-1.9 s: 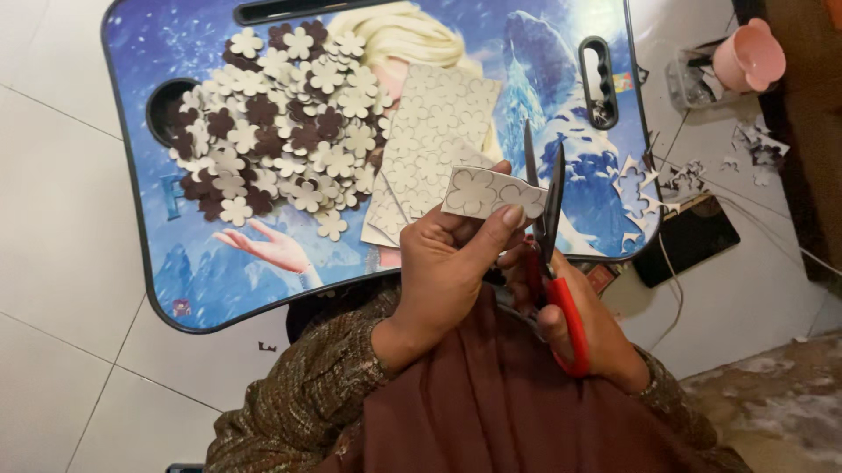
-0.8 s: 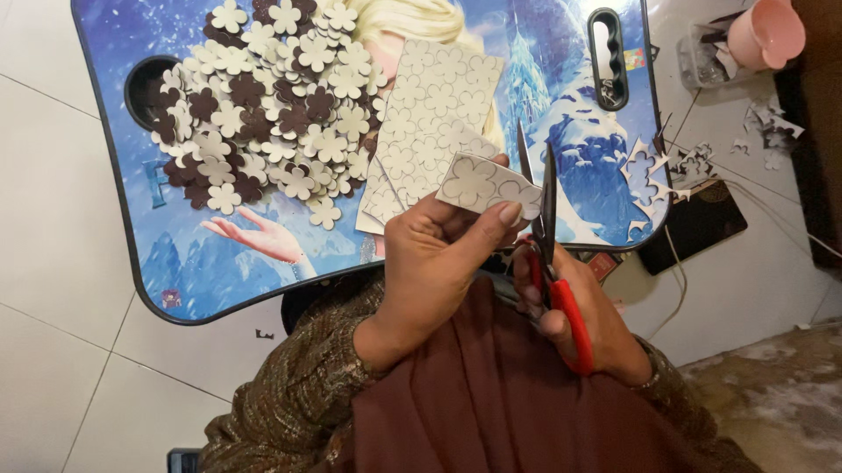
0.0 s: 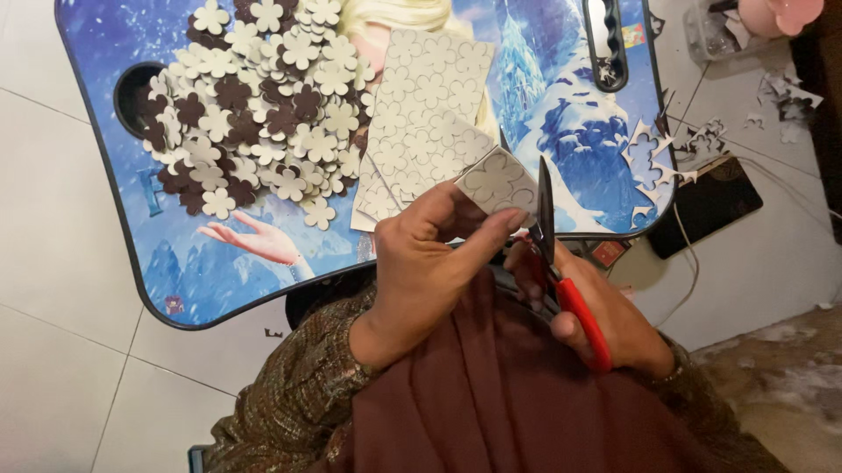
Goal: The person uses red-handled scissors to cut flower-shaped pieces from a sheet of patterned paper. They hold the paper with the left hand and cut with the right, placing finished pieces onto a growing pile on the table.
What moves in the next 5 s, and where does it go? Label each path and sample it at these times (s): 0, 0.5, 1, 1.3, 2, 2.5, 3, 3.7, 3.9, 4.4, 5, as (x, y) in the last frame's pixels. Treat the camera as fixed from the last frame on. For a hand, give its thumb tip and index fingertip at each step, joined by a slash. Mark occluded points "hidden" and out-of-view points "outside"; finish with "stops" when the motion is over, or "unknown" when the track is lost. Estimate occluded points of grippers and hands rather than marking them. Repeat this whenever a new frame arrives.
red-handled scissors: (551, 260) (545, 262) (543, 265) (543, 264) (538, 249) (539, 244) (544, 252) (543, 255) (542, 253) (538, 253) (546, 247)
small flower-patterned paper strip: (499, 184) (498, 181) (503, 181) (500, 179) (489, 206) (492, 208) (486, 213) (480, 214) (475, 208) (464, 197) (459, 176)
left hand: (509, 218)/(508, 196) (499, 215)/(483, 171) (490, 216)/(465, 170) (489, 214)/(465, 167) (512, 220)/(506, 222) (521, 219)/(517, 211) (518, 213)/(512, 193) (504, 219)/(501, 188) (497, 213)/(492, 181) (487, 206)/(479, 173) (482, 199)/(460, 127)
right hand: (570, 323)/(507, 235) (569, 326)/(515, 266) (564, 329)/(539, 293) (563, 326)/(537, 290) (566, 316)/(490, 255) (552, 309)/(497, 243) (562, 315)/(505, 237) (573, 311)/(506, 262) (570, 313)/(508, 265) (565, 318)/(521, 282) (563, 305)/(519, 269)

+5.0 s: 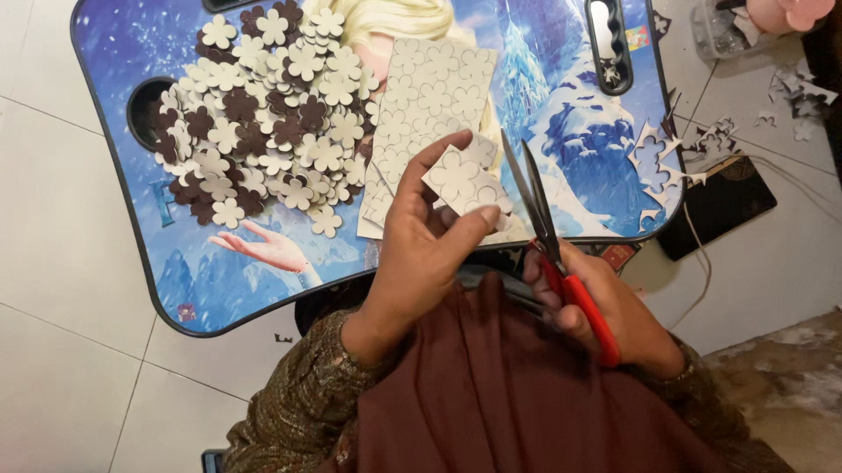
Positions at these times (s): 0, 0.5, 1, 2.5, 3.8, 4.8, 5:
small flower-patterned paper strip: (466, 185) (510, 185) (509, 185) (546, 190) (516, 206) (517, 217) (514, 213)
left hand: (489, 209)/(466, 137) (507, 223)/(484, 153) (503, 222)/(483, 164) (504, 228)/(478, 151) (531, 242)/(527, 213) (535, 237)/(522, 197) (532, 241)/(509, 183)
right hand: (573, 315)/(527, 276) (563, 324)/(513, 258) (560, 326)/(514, 242) (574, 333)/(522, 262) (591, 326)/(523, 275) (580, 322)/(529, 232) (584, 322)/(526, 234)

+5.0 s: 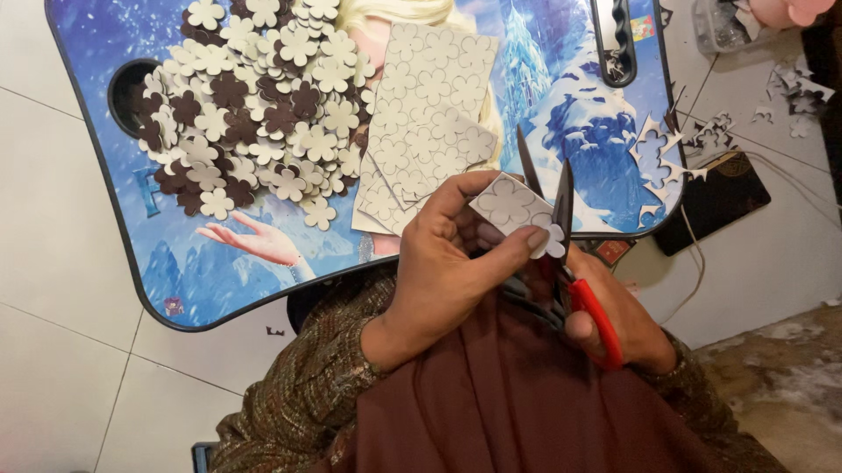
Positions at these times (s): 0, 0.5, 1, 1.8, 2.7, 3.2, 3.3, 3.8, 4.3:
small flower-patterned paper strip: (514, 209) (508, 204) (509, 202) (529, 198) (541, 207) (551, 207) (555, 208) (555, 220) (548, 229)
left hand: (532, 238)/(509, 178) (514, 237)/(494, 162) (502, 229)/(471, 149) (518, 231)/(489, 155) (498, 226)/(458, 138) (512, 224)/(475, 140) (515, 227)/(482, 143) (506, 229)/(465, 137) (494, 213)/(446, 127)
right hand: (584, 321)/(524, 229) (584, 320)/(524, 276) (585, 321)/(534, 289) (581, 319)/(522, 250) (590, 322)/(541, 293) (578, 318)/(519, 241) (577, 320)/(518, 237) (584, 322)/(530, 274) (579, 323)/(547, 298)

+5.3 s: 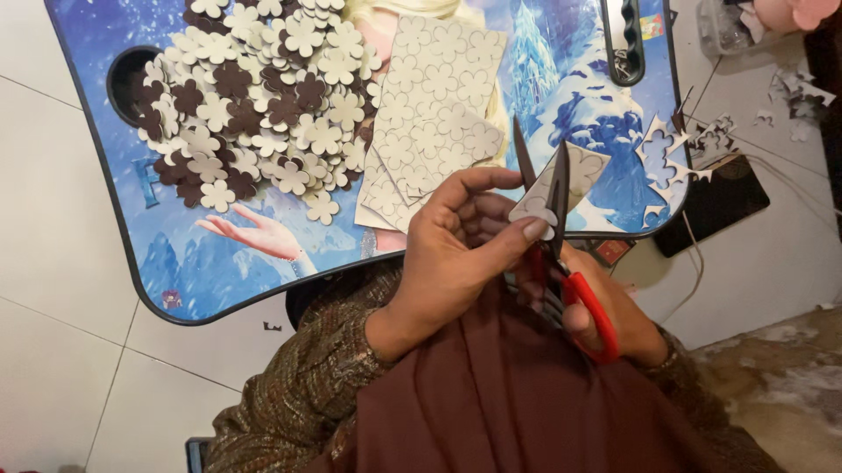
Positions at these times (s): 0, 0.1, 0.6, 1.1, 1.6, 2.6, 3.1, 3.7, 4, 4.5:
small flower-patterned paper strip: (560, 184) (561, 181) (560, 175) (572, 198) (565, 206) (521, 221) (546, 218) (549, 231) (530, 223) (521, 214)
left hand: (530, 226)/(516, 172) (532, 226)/(520, 177) (528, 223)/(514, 180) (533, 231)/(516, 180) (518, 229)/(501, 171) (488, 205)/(464, 151) (512, 217)/(483, 157) (511, 226)/(484, 155) (501, 221)/(472, 150) (493, 213)/(458, 142)
right hand: (585, 319)/(513, 254) (582, 319)/(516, 260) (578, 312)/(522, 270) (586, 320)/(525, 224) (582, 312)/(526, 270) (579, 319)/(545, 295) (579, 314)/(525, 262) (581, 319)/(532, 276) (577, 320)/(534, 279) (577, 325)/(547, 292)

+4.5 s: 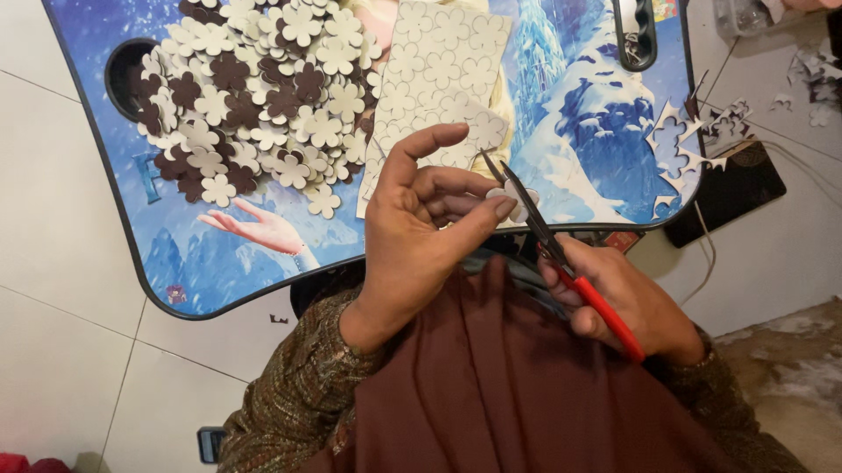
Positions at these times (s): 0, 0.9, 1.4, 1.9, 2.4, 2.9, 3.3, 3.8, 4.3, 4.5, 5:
red-handled scissors: (555, 256) (558, 254) (556, 248) (555, 249) (558, 251) (556, 253) (553, 258) (552, 257) (597, 188) (601, 167) (594, 157)
small flower-patterned paper strip: (526, 206) (549, 218) (574, 176) (573, 178) (570, 190) (542, 187) (509, 191) (495, 195) (516, 181) stops
cut-out paper flower: hidden hidden hidden hidden hidden hidden hidden (499, 232) (461, 171) (451, 170) (398, 153)
left hand: (498, 206)/(461, 133) (510, 216)/(480, 145) (529, 227)/(517, 201) (526, 212)/(517, 187) (530, 223)/(526, 197) (515, 221)/(516, 202) (506, 223)/(498, 204) (491, 222)/(474, 206) (447, 193)/(431, 154) (437, 190)/(417, 151) (373, 159)/(356, 122)
right hand: (584, 320)/(554, 285) (581, 313)/(522, 250) (586, 317)/(522, 268) (577, 309)/(518, 249) (580, 310)/(519, 230) (584, 315)/(534, 269) (577, 321)/(542, 277) (568, 319)/(560, 281) (574, 235)/(600, 227) (563, 207)/(620, 202) (562, 191)/(623, 190)

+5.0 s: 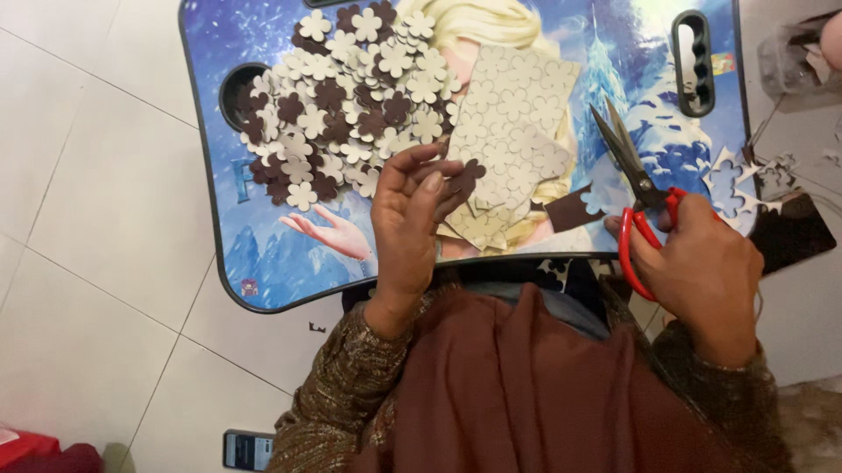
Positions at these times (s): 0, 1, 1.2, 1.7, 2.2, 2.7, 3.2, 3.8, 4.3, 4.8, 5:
red-handled scissors: (646, 194) (653, 195) (652, 193) (651, 195) (642, 202) (635, 207) (599, 270) (555, 270) stops
small flower-patterned paper strip: (572, 210) (572, 210) (572, 210) (572, 210) (579, 213) (549, 204) (486, 174) (492, 207) (519, 224) stops
cut-out paper flower: (466, 176) (412, 160) (346, 132) hidden hidden hidden hidden hidden hidden hidden hidden
left hand: (443, 180)/(431, 146) (381, 167)/(373, 137) (341, 152)/(301, 129) (438, 154)/(396, 101) (570, 241)/(576, 198) (539, 212)/(538, 197) (474, 196)/(448, 133) (484, 217)/(467, 176) (514, 236)/(500, 195) stops
right hand: (612, 224)/(674, 227) (619, 223)/(683, 233) (617, 225)/(684, 233) (623, 220)/(682, 229) (614, 228)/(670, 227) (606, 234)/(662, 230) (571, 324)/(571, 263) (581, 328)/(511, 264) (581, 332)/(527, 260) (574, 334)/(529, 259) (572, 333)/(529, 272)

